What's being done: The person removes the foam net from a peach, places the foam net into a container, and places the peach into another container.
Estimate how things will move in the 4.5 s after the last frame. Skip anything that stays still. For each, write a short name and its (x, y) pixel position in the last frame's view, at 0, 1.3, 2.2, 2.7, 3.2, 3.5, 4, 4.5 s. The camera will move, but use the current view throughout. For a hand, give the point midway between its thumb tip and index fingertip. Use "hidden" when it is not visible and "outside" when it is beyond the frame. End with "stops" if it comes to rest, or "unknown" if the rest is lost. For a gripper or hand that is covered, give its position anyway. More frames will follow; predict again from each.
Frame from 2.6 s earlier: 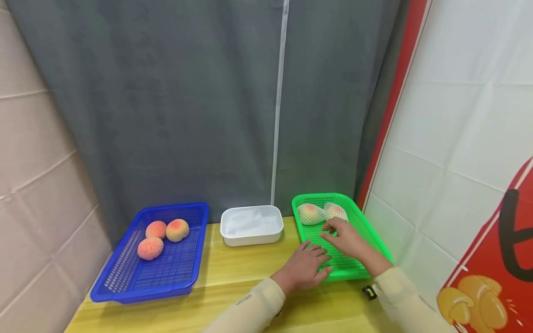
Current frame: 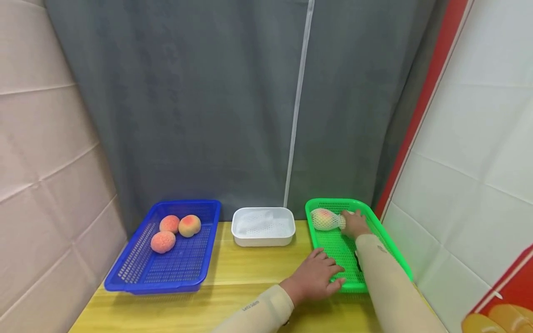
yellow-pink peach: hidden (341, 218) (320, 224) (312, 229) (292, 240) (280, 248) (267, 254) (265, 263)
white foam net: hidden (340, 217) (317, 223) (308, 228) (289, 239) (276, 248) (264, 254) (262, 263)
left hand: (345, 278) (345, 281) (344, 281) (332, 276) (274, 265) (251, 254) (239, 250) (241, 254)
right hand: (343, 224) (341, 219) (316, 226) (308, 232) (289, 244) (275, 253) (264, 260) (262, 270)

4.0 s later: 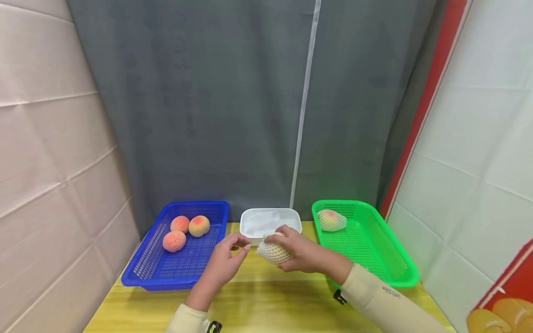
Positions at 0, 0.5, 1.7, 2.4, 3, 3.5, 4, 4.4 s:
yellow-pink peach: (277, 251) (274, 260) (267, 275) (272, 274) stops
white foam net: (273, 251) (271, 260) (264, 275) (271, 274) stops
left hand: (249, 247) (251, 251) (256, 256) (258, 260) (252, 264) (249, 267) (251, 266) (256, 270)
right hand: (272, 257) (271, 267) (265, 281) (276, 267) (276, 271) (270, 275) stops

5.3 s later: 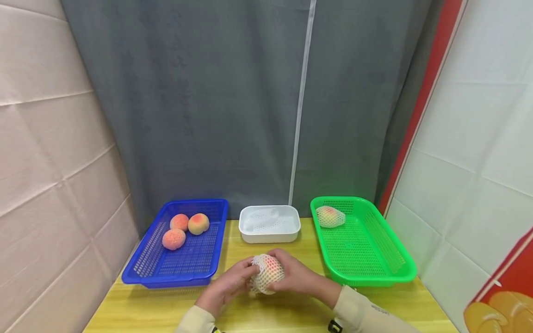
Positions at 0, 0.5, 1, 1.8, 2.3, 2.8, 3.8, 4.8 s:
yellow-pink peach: (268, 272) (266, 270) (266, 270) (266, 264) (264, 263) (261, 263) stops
white foam net: (266, 274) (264, 272) (264, 271) (266, 264) (266, 263) (268, 263) (271, 260) (280, 217)
left hand: (263, 269) (263, 266) (263, 264) (261, 260) (259, 259) stops
right hand: (265, 275) (263, 276) (263, 274) (267, 268) (268, 265) (272, 266) (279, 260) (285, 216)

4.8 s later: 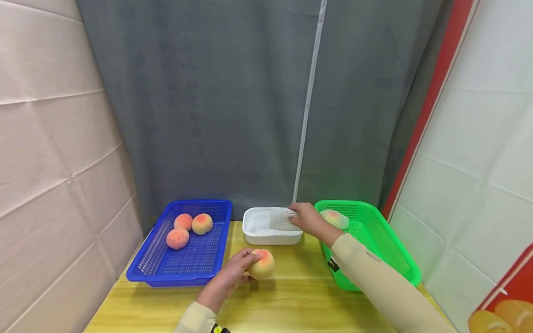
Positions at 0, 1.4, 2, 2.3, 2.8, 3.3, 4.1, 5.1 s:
white foam net: (284, 219) (278, 200) (275, 221) stops
right hand: (289, 218) (284, 205) (281, 224) (281, 229) (281, 234) (281, 232) (281, 230) (287, 246)

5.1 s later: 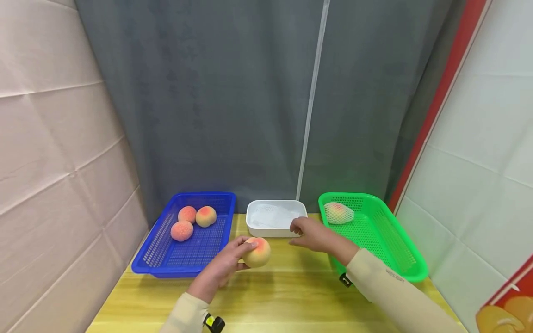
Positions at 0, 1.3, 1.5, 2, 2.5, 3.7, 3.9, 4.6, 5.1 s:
yellow-pink peach: (257, 252) (257, 253) (253, 250) (228, 233) (213, 229) (206, 217) (206, 219) (203, 229) (203, 229)
left hand: (257, 245) (257, 245) (253, 244) (229, 230) (216, 229) (208, 217) (209, 222) (204, 229) (206, 228)
right hand: (291, 240) (292, 262) (291, 263) (291, 263) (292, 265) stops

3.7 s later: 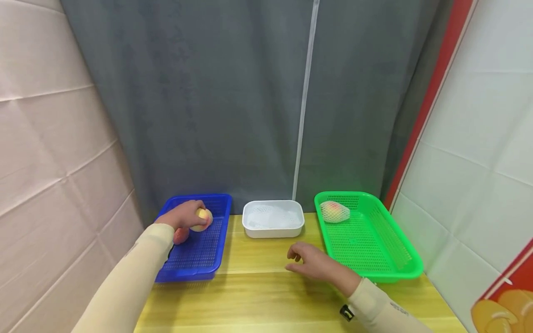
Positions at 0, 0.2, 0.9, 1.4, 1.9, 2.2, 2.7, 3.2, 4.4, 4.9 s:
yellow-pink peach: (201, 219) (201, 221) (198, 232) stops
left hand: (204, 220) (205, 224) (200, 232) (202, 230) (201, 224) (206, 219) (218, 219) (246, 237) (276, 262) (296, 258)
right hand: (288, 267) (288, 267) (288, 270) (289, 270) (289, 270) (289, 270) (289, 270) (289, 269) (292, 267) (309, 253)

